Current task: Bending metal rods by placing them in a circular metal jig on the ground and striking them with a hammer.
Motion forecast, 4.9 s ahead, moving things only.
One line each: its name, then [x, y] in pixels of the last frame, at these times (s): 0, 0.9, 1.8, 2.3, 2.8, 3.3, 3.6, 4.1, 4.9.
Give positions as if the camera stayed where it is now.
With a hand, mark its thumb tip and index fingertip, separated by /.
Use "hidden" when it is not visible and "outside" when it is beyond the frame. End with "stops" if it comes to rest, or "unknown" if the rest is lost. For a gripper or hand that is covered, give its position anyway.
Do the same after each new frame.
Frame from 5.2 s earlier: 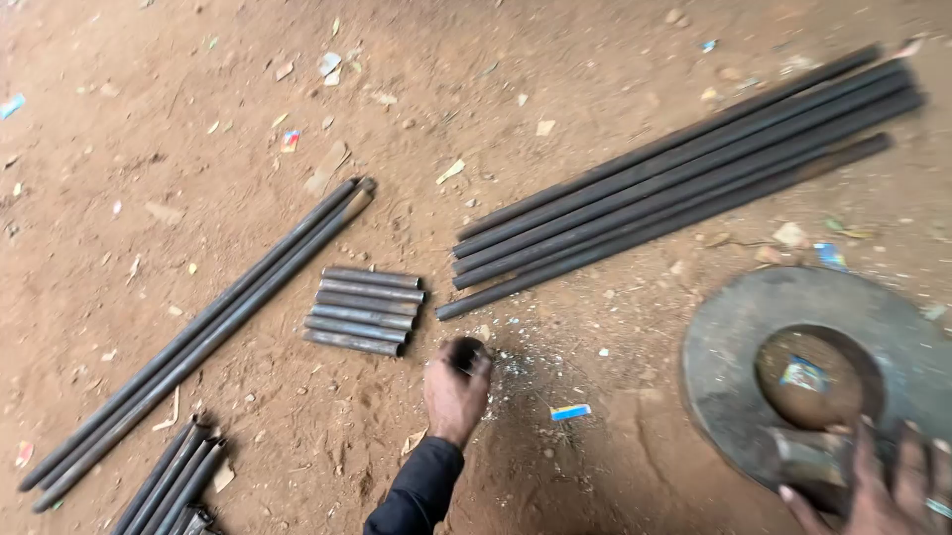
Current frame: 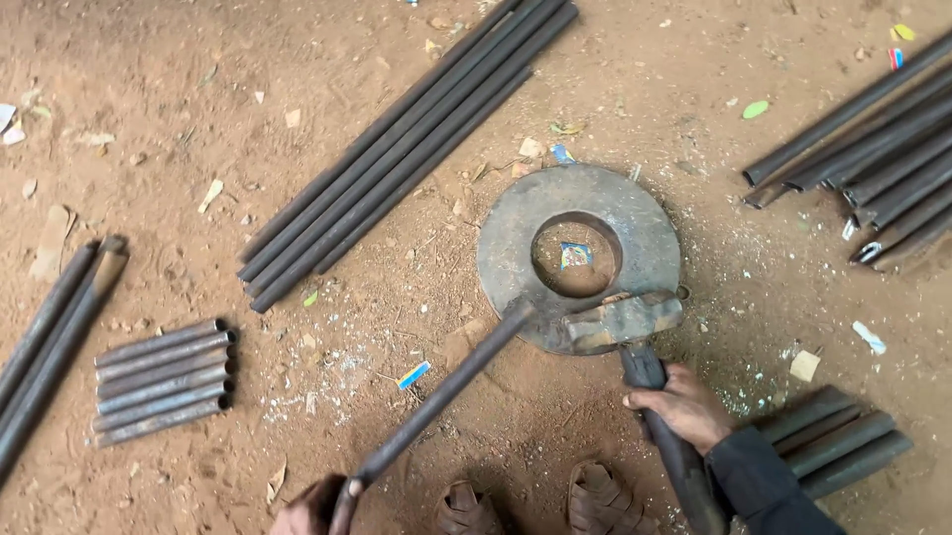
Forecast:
sledge hammer with dark handle: [643, 364] [651, 371] [649, 377] [658, 380] [661, 378] [674, 381] [660, 373] [686, 223] [837, 227]
long dark metal pipe: [364, 476] [376, 502] [382, 508] [373, 501] [363, 513] [375, 502] [373, 497] [372, 487] [367, 489]
left hand: [364, 482]/[352, 491] [384, 481]/[379, 527] [402, 476]/[395, 488] [404, 478]/[389, 499] [374, 478]/[381, 517] [387, 480]/[378, 484] [393, 478]/[374, 503] [397, 465]/[382, 486] [400, 465]/[383, 481]
right hand: [625, 397]/[629, 388] [629, 403]/[627, 394] [627, 411]/[626, 398] [635, 412]/[631, 402] [637, 410]/[635, 402] [661, 418]/[667, 415] [655, 439]/[650, 408] [642, 311]/[647, 287] [716, 349]/[719, 335]

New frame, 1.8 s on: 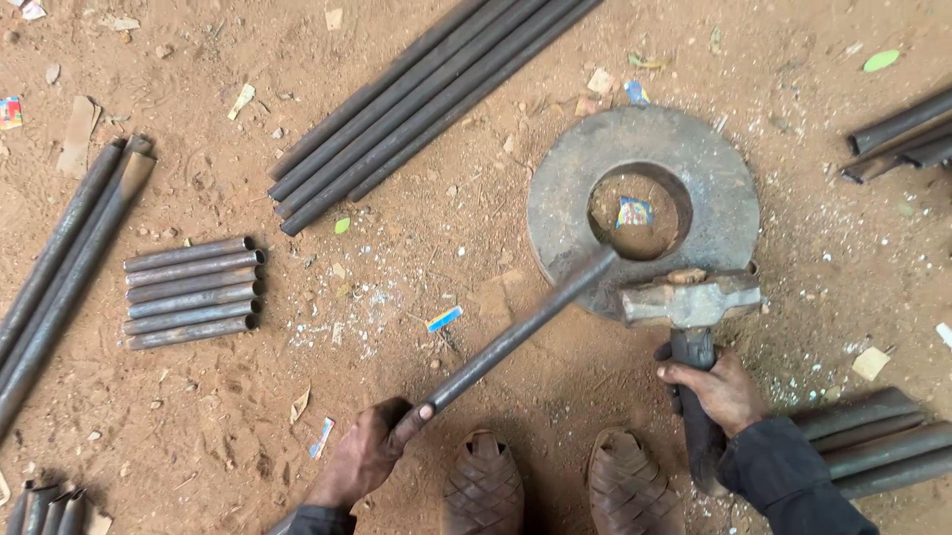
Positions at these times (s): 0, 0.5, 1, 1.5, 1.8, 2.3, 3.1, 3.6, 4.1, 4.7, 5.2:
sledge hammer with dark handle: [692, 342] [700, 345] [704, 345] [716, 348] [710, 340] [811, 177] outside [863, 62] [682, 248] [664, 277] [696, 269]
long dark metal pipe: [402, 434] [394, 427] [383, 437] [395, 427] [393, 422] [393, 413] [388, 414] [387, 409] [393, 406] [390, 423] [394, 410]
left hand: [425, 407]/[415, 415] [427, 411]/[409, 426] [397, 407]/[401, 442] [409, 409]/[398, 409] [414, 407]/[393, 426] [420, 396]/[402, 413] [424, 396]/[403, 408] [425, 395]/[407, 406] [432, 391]/[412, 389] [424, 408]/[402, 413] [424, 401]/[400, 408]
right hand: [662, 373]/[662, 359] [670, 375]/[665, 363] [673, 373]/[670, 365] [696, 384]/[700, 381] [693, 407]/[690, 374] [726, 275]/[739, 248] [770, 321]/[776, 306] [774, 230]/[803, 148] [685, 321]/[682, 287] [659, 339]/[669, 333] [682, 340]/[694, 333]

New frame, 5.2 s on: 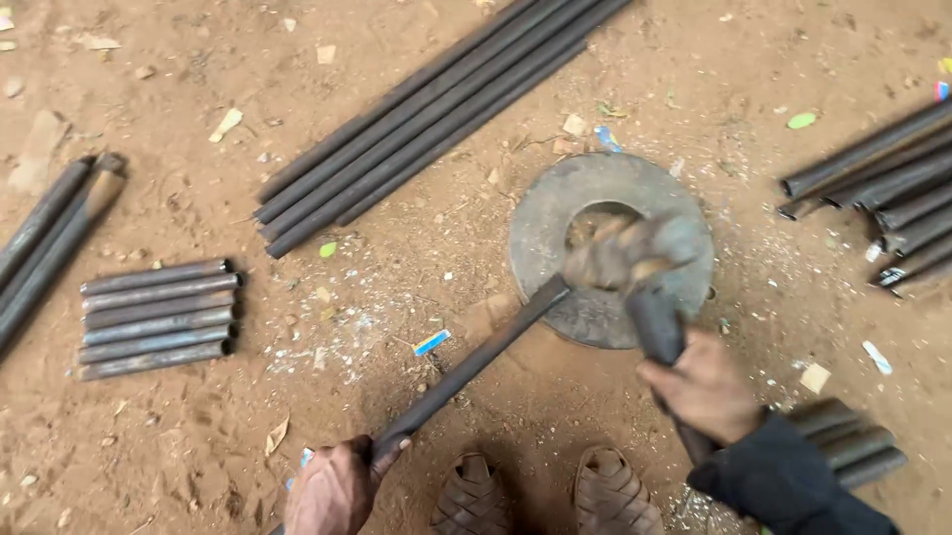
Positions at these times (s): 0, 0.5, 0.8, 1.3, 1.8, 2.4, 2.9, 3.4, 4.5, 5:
sledge hammer with dark handle: [652, 305] [892, 197] [744, 251] [723, 218] [646, 297] [638, 333] [692, 353] [692, 353] [662, 352] hidden
long dark metal pipe: [364, 458] [367, 465] [357, 461] [360, 464] [358, 474] [331, 484] [40, 451] [438, 396] [347, 424] [365, 405]
left hand: [396, 446]/[370, 455] [385, 442]/[365, 451] [383, 451]/[361, 459] [389, 458]/[363, 463] [390, 462]/[360, 474] [363, 473]/[334, 479] outside [369, 442]/[348, 419] [408, 401]/[369, 397] [397, 392]/[364, 415]
right hand: [643, 372]/[654, 364] [802, 297]/[822, 262] [682, 323]/[683, 312] [699, 314]/[694, 271] [642, 359]/[642, 334] [637, 385]/[635, 378] [658, 322]/[678, 248] [514, 373]/[513, 346] [651, 385]/[669, 385] unknown

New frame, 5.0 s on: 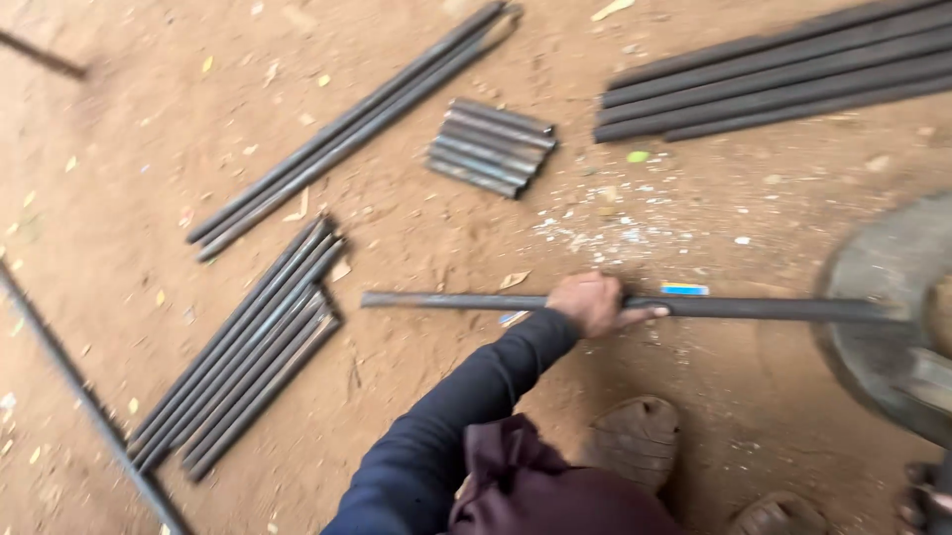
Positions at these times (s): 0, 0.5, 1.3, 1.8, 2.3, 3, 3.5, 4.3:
long dark metal pipe: [617, 305] [620, 305] [574, 293] [592, 311] [578, 321] [598, 330] [596, 324] [594, 332]
left hand: [659, 313]/[604, 312] [657, 318]/[606, 312] [671, 311]/[682, 297] [699, 326]/[647, 317] [664, 337]/[616, 324] [687, 348]/[637, 340] [685, 349]/[637, 324] [652, 342]/[620, 329]

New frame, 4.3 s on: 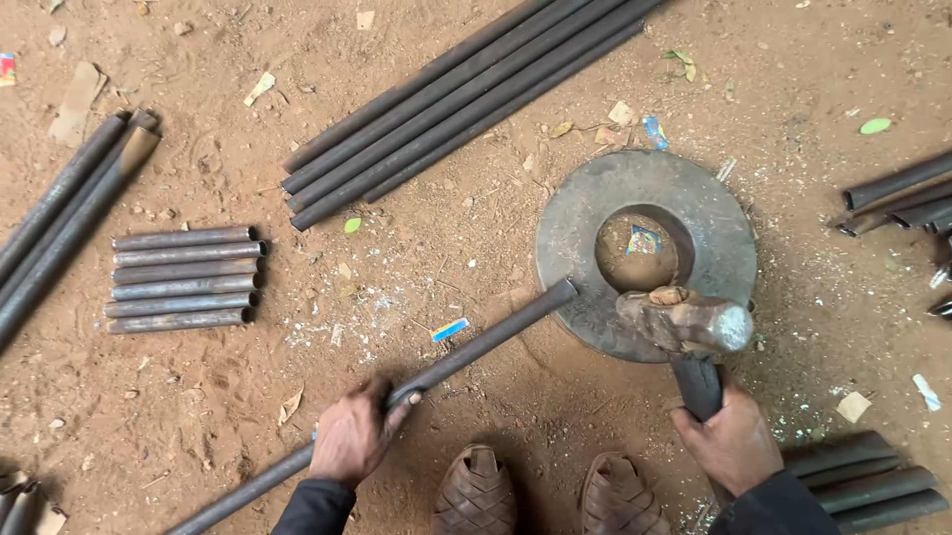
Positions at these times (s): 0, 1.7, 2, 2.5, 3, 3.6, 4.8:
sledge hammer with dark handle: [693, 369] hidden [685, 333] [830, 271] [917, 153] [721, 249] [717, 370]
long dark metal pipe: [357, 424] [359, 382] [262, 437] [302, 425] [305, 429] [304, 435] [339, 413]
left hand: [410, 398]/[383, 400] [400, 371]/[355, 391] [374, 388]/[332, 391] [400, 378]/[361, 395] [404, 379]/[363, 401] [406, 391]/[366, 409] [397, 391]/[385, 373]

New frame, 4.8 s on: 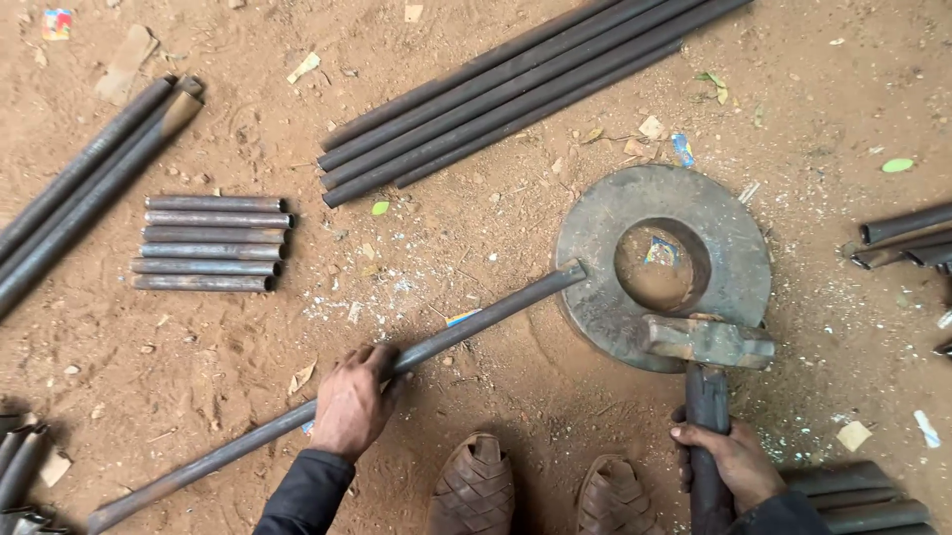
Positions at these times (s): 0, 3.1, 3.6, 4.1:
sledge hammer with dark handle: [707, 386] hidden [668, 339] [668, 339]
long dark metal pipe: [345, 394] outside outside hidden
right hand: [679, 429]/[675, 423] outside outside [670, 286]/[707, 232]

